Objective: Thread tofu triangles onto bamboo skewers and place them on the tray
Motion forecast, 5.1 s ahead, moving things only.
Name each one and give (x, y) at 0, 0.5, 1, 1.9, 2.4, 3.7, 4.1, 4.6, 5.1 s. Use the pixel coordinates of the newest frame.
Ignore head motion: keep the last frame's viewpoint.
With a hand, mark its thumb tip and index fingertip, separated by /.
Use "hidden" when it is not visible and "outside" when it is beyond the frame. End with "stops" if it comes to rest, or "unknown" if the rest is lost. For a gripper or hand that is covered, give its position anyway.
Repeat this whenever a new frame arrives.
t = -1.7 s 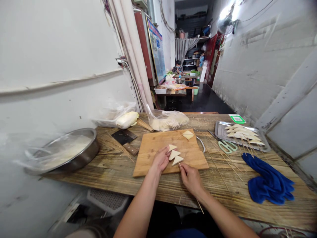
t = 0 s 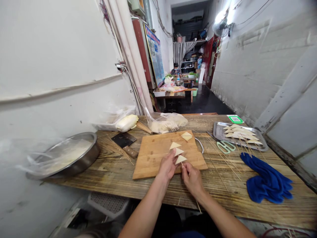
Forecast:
left hand: (176, 150)/(179, 151) (178, 150)/(178, 152) (173, 146)/(175, 147) (173, 145)/(176, 147) (179, 149)/(180, 151) (176, 146)/(178, 148) (176, 145)/(176, 146) (172, 144)/(176, 146) (175, 148)/(176, 147)
right hand: (184, 167)/(181, 170) (184, 166)/(181, 170) (183, 168)/(180, 171) (184, 166)/(181, 170) (185, 166)/(182, 169) (185, 165)/(183, 171) (184, 167)/(182, 172) (185, 166)/(183, 171) (188, 174)/(184, 174)

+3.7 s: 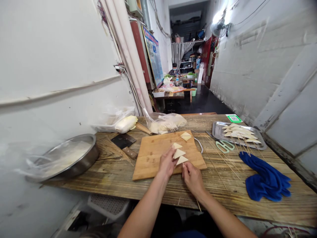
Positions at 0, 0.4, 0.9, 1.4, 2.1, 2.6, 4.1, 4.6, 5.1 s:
bamboo skewer with tofu triangles: (181, 159) (180, 160) (181, 159) (180, 157) (242, 130) hidden (245, 136) stops
left hand: (175, 146)/(178, 148) (175, 145)/(175, 146) (171, 144)/(175, 146) (174, 148)/(175, 147) (170, 154)/(169, 150) (172, 154)/(171, 150) (166, 146)/(166, 143) (165, 145)/(166, 142) (162, 144)/(165, 142)
right hand: (184, 165)/(182, 171) (184, 166)/(182, 172) (185, 166)/(182, 171) (187, 173)/(183, 173) (248, 139)/(253, 139) unknown

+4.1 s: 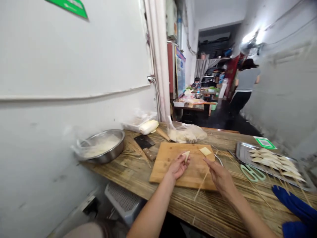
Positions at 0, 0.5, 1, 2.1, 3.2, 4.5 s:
bamboo skewer: (206, 175) (204, 169) (201, 180) (202, 184) (203, 188) (199, 188)
left hand: (185, 157)/(185, 153) (184, 155)/(185, 153) (181, 154)/(184, 152) (183, 154)/(184, 154) (186, 156)/(187, 157) (189, 157)/(190, 158)
right hand: (209, 168)/(202, 160) (201, 168)/(196, 161) (197, 176)/(192, 170) (196, 177)/(191, 172) (196, 176)/(190, 171) (193, 174)/(189, 174)

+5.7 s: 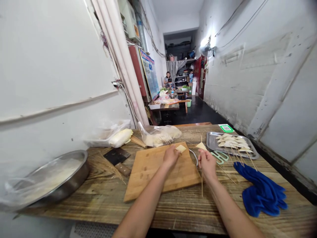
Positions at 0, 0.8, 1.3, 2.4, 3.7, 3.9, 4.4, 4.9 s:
bamboo skewer: (202, 167) (202, 163) (189, 175) (181, 185) (180, 186) (181, 185) (181, 187) (179, 188)
tofu triangle: (201, 146) (199, 152) (177, 159) (168, 170) stops
tofu triangle: (181, 148) (175, 151) (162, 151) (161, 157) (161, 157) (161, 158) stops
tofu triangle: hidden (176, 157) (164, 168) hidden hidden hidden hidden hidden
left hand: (179, 151)/(177, 147) (177, 156)/(177, 154) (165, 155)/(166, 151) (159, 158)/(161, 155) (158, 158)/(160, 155) (159, 159)/(161, 155) (159, 157)/(162, 157) (161, 158)/(163, 159)
right hand: (202, 150)/(198, 150) (199, 157)/(197, 159) (182, 164)/(178, 165) (172, 175)/(169, 178) stops

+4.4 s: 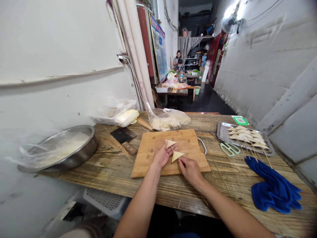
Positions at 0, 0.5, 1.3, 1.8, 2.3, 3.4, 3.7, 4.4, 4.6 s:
bamboo skewer: (189, 173) (187, 174) (187, 174) (186, 174) (186, 173) (186, 167) (184, 170) (198, 161) (197, 161)
tofu triangle: (177, 155) (177, 156) (177, 154) (177, 154) (177, 153) (178, 148) (174, 153) (190, 141) (189, 142)
tofu triangle: (170, 143) (172, 145) (174, 144) (174, 145) (174, 145) (173, 138) (169, 142) (187, 134) (187, 135)
left hand: (168, 141)/(171, 142) (170, 143)/(171, 144) (172, 143)/(173, 144) (173, 143)/(174, 144) (172, 142)/(176, 143) (174, 143)/(177, 143) (166, 139)/(169, 139) (171, 146)/(167, 145) (175, 150)/(169, 150)
right hand: (181, 161)/(177, 164) (180, 161)/(176, 164) (180, 161)/(177, 162) (180, 160)/(177, 161) (180, 159)/(177, 160) (182, 157)/(178, 157) (179, 161)/(176, 161) (192, 149)/(189, 151) (192, 149)/(190, 151)

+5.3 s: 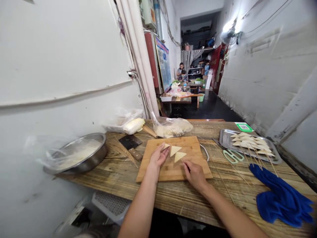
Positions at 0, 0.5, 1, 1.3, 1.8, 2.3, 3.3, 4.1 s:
bamboo skewer: (190, 170) (186, 173) stops
tofu triangle: (175, 150) (170, 155) (171, 155) (171, 155) (171, 155) (171, 154) (172, 154) (175, 150)
left hand: (164, 145)/(164, 143) (162, 146)/(163, 145) (163, 147)/(164, 145) (163, 147)/(164, 145) (164, 147)/(164, 145) (164, 145)/(166, 145) (168, 147)/(170, 147) (175, 148)/(176, 148)
right hand: (185, 164)/(181, 162) (180, 167)/(177, 168) (180, 167)/(178, 167) stops

